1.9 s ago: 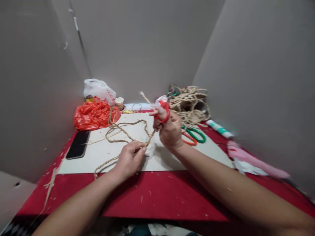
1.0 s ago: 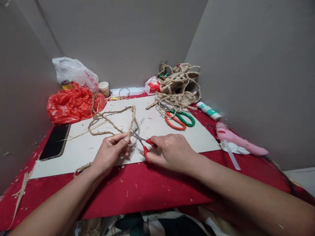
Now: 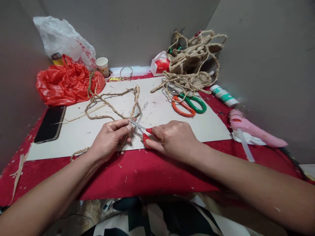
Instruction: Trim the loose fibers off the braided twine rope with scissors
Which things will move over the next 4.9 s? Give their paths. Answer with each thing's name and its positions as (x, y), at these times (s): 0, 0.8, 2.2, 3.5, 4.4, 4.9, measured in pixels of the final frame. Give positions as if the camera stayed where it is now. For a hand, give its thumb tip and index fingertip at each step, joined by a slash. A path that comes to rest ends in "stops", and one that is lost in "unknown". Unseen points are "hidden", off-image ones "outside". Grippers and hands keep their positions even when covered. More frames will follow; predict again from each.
small red-handled scissors: (142, 130) (142, 125) (143, 122) (177, 94) (205, 79) (184, 94)
braided twine rope: (131, 119) (130, 120) (130, 118) (145, 137) (151, 146) (150, 143)
left hand: (135, 127)/(136, 126) (134, 128)/(134, 120) (134, 128)/(131, 115) (146, 142)/(141, 121) (149, 141)/(149, 154) (153, 151)/(148, 150)
right hand: (146, 139)/(157, 138) (147, 135)/(156, 130) (148, 130)/(155, 133) (177, 85)/(158, 99) (218, 62)/(190, 99) (185, 85)/(175, 98)

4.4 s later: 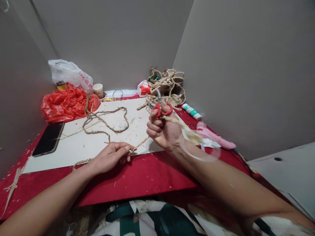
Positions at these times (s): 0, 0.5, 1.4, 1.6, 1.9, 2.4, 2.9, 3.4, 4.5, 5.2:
small red-handled scissors: (160, 105) (156, 112) (129, 139) (129, 141) (129, 140) (129, 141) (129, 142) (131, 144) (130, 143) (130, 137)
braided twine rope: (133, 150) (134, 149) (113, 131) (116, 131) (117, 134) (117, 137) (116, 137) (116, 136) (116, 133) (117, 133)
left hand: (132, 147)/(134, 159) (134, 154)/(132, 155) (119, 135)/(119, 133) (121, 136)/(117, 136) (122, 139)/(119, 139) (120, 139)/(118, 143) (118, 142)/(118, 144) (120, 141)/(119, 145) (121, 139)/(117, 140) (115, 140)/(120, 130)
right hand: (164, 97)/(155, 116) (156, 106)/(150, 115) (133, 149)/(141, 151) (133, 149)/(140, 148) (132, 148)/(140, 145) (133, 149)/(140, 145) (134, 151)/(142, 148) (136, 150)/(145, 153) (135, 149)/(144, 151) (135, 145)/(143, 147)

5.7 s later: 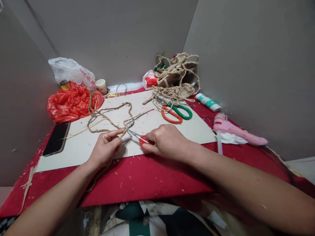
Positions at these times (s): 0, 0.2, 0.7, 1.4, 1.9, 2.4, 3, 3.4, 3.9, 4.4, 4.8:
small red-handled scissors: (138, 137) (139, 127) (145, 111) (150, 63) (141, 96) (142, 132) (139, 138) (142, 136) (141, 134) (143, 135) (142, 136)
braided twine rope: (124, 132) (122, 131) (134, 144) (129, 132) (122, 126) (125, 129) (128, 131) (128, 131) (128, 130) (128, 131) (130, 134)
left hand: (122, 142)/(126, 131) (123, 140)/(125, 129) (138, 149)/(136, 147) (132, 134)/(137, 135) (124, 130)/(127, 127) (126, 135)/(127, 128) (128, 137)/(129, 128) (128, 136)/(129, 129) (128, 137)/(129, 128) (128, 137)/(129, 128) (128, 139)/(131, 132)
right hand: (143, 143)/(153, 146) (140, 136)/(151, 144) (141, 111)/(134, 117) (138, 52)/(132, 74) (134, 102)/(144, 110) (146, 140)/(153, 146) (143, 146)/(150, 145) (144, 143)/(152, 146) (146, 143)/(154, 144) stops

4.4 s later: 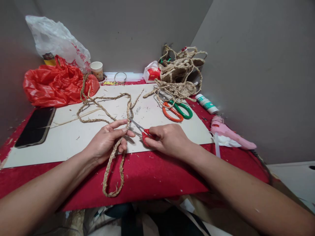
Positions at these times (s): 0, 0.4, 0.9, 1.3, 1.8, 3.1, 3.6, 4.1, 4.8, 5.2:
small red-handled scissors: (142, 130) (141, 131) (143, 134) (141, 132) (139, 136) (139, 138) (143, 128) (141, 128) (140, 131) (140, 133)
left hand: (128, 131)/(128, 122) (128, 134)/(131, 126) (125, 131)/(130, 126) (125, 127)/(125, 128) (126, 132)/(126, 128) (127, 133)/(125, 132) (124, 128)/(124, 124) (128, 128)/(130, 124) (131, 129)/(129, 128) (131, 131)/(130, 126)
right hand: (146, 138)/(153, 141) (146, 140)/(154, 141) (147, 141)/(155, 144) (147, 141)/(155, 145) (145, 143)/(152, 142) (144, 143)/(152, 147) (146, 136)/(158, 143) (144, 138)/(156, 143) stops

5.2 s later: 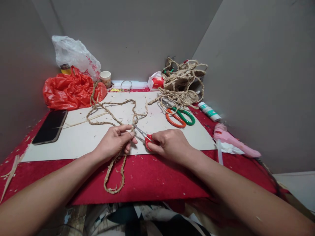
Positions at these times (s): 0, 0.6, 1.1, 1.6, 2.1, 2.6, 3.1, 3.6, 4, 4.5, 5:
small red-handled scissors: (145, 136) (143, 135) (143, 117) (151, 97) (141, 88) (170, 115) (148, 132) (149, 134) stops
braided twine rope: (133, 128) (132, 126) (132, 129) (137, 134) (135, 126) stops
right hand: (149, 143)/(157, 147) (147, 143)/(156, 148) (139, 121)/(143, 130) (147, 92)/(142, 104) (137, 85)/(131, 99) (161, 119)/(163, 132) (153, 142)/(165, 146) (153, 144)/(164, 147) (154, 144)/(167, 149) stops

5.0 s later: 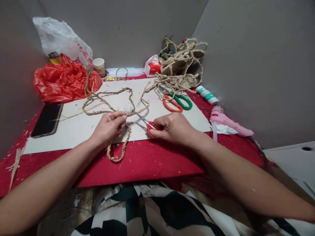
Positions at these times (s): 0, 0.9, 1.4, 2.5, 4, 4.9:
small red-handled scissors: (146, 123) (145, 123) (147, 115) (144, 122) (142, 122) (143, 120)
right hand: (151, 130)/(163, 134) (150, 130)/(161, 134) (148, 126)/(162, 129) (151, 130)/(156, 135) (143, 130)/(156, 133) (138, 129)/(155, 133)

